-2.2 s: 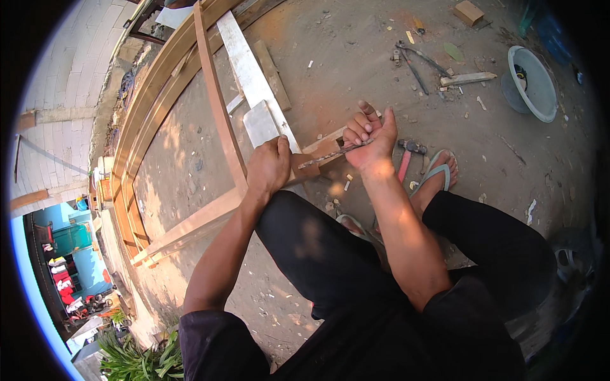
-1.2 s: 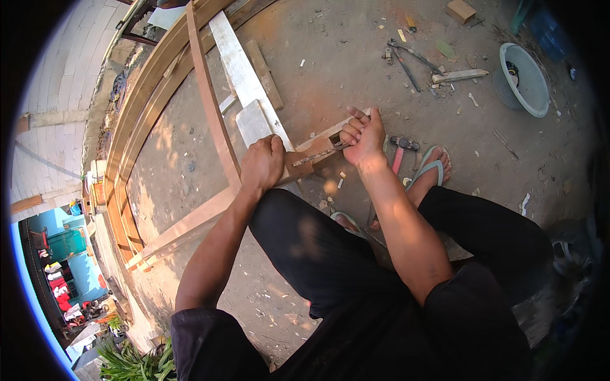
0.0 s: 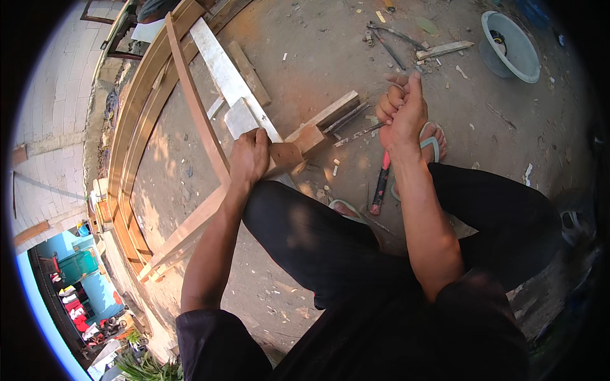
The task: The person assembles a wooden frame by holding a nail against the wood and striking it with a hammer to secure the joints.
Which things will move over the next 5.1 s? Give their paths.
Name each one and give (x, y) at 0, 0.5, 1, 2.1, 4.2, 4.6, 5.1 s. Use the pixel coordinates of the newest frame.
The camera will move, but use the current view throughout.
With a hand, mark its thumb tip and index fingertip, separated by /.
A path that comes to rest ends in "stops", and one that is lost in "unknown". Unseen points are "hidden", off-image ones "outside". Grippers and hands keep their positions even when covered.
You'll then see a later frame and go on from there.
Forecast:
long thin metal nail: (360, 133) (346, 149) (338, 135) (328, 136) (328, 126) (325, 129) (331, 122)
hammer with pink-red handle: (383, 175) (383, 175) (387, 162) (386, 159) (436, 162) (442, 169) (428, 173)
left hand: (262, 128)/(265, 142) (339, 135)/(363, 146) (325, 136)/(333, 134) (311, 136)/(320, 138) (306, 130)/(315, 131) (316, 128)/(326, 132) (342, 123)/(323, 128)
right hand: (412, 76)/(385, 80) (405, 75)/(370, 83) (379, 154)/(393, 147) (372, 176)/(390, 164) (423, 156)/(421, 160) (433, 162)/(429, 164) (421, 168)/(419, 176)

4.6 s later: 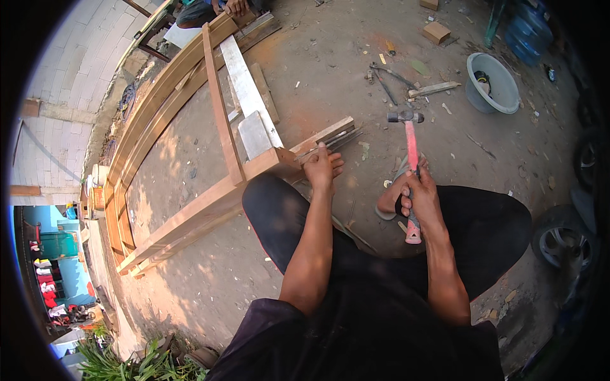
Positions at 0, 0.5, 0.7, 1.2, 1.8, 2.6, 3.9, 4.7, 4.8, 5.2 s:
hammer with pink-red handle: (415, 173) (403, 180) (389, 173) (388, 173) (405, 167) (404, 167) (387, 175) (393, 171) (393, 169) (387, 173)
left hand: (317, 145)/(324, 151) (339, 145)/(322, 149) (339, 147)/(326, 150) (336, 147)/(323, 148) (336, 150)/(323, 148) (338, 149)/(323, 147) (340, 155)/(327, 152) stops
right hand: (409, 172)/(407, 175) (399, 177)/(398, 185) (383, 170)/(380, 172) (388, 172)/(385, 169) (402, 161)/(398, 161) (398, 163)/(396, 162) (385, 171)/(381, 174) (387, 167)/(387, 171) (387, 165)/(385, 168) (385, 164)/(384, 166)

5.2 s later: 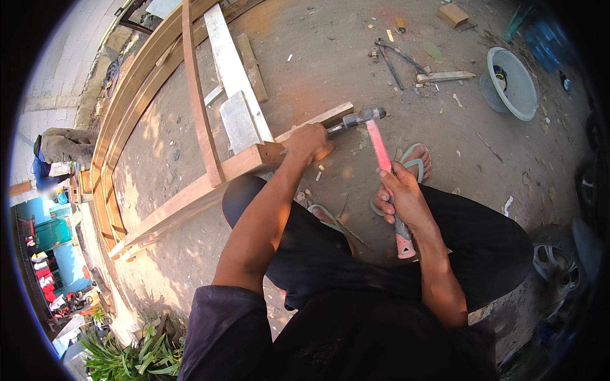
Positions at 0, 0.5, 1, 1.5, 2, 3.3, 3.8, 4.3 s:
hammer with pink-red handle: (389, 177) (393, 180) (434, 164) (405, 168) (400, 171) (431, 166) (393, 175) (393, 171)
right hand: (388, 167)/(386, 168) (385, 180)/(387, 186) (433, 152)/(426, 154) (396, 168)/(396, 171) (398, 163)/(395, 167) (430, 157)/(423, 160) (386, 168)/(389, 173) (392, 166)/(389, 171)

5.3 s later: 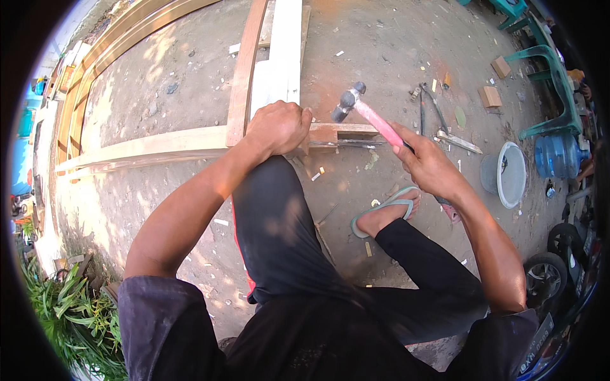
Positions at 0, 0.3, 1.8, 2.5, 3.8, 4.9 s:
long thin metal nail: (315, 127) (309, 121) (331, 143) stops
hammer with pink-red handle: (401, 147) (438, 181) (421, 212) (443, 210) (452, 215) (393, 213)
left hand: (308, 112)/(291, 127) (317, 123)/(302, 119) (340, 158)/(331, 144) (340, 152)/(331, 144) stops
right hand: (399, 145)/(395, 127) (439, 175)/(428, 172) (426, 202)/(416, 203) (451, 203)/(440, 205) (461, 207)/(450, 206) (393, 202)/(388, 211)

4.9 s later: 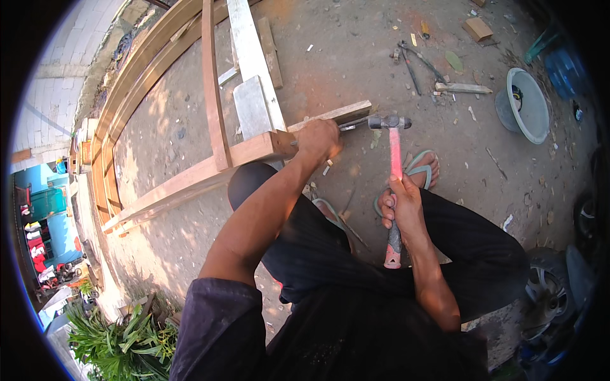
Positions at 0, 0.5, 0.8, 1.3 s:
hammer with pink-red handle: (396, 185) (464, 183) (415, 180) (427, 186)
left hand: (336, 140)/(327, 134) (344, 139)/(327, 135) (341, 139)/(326, 135) (348, 138)/(333, 131)
right hand: (393, 174)/(391, 184) (467, 167)/(456, 171) (405, 173)/(402, 180) (430, 170)/(424, 176)

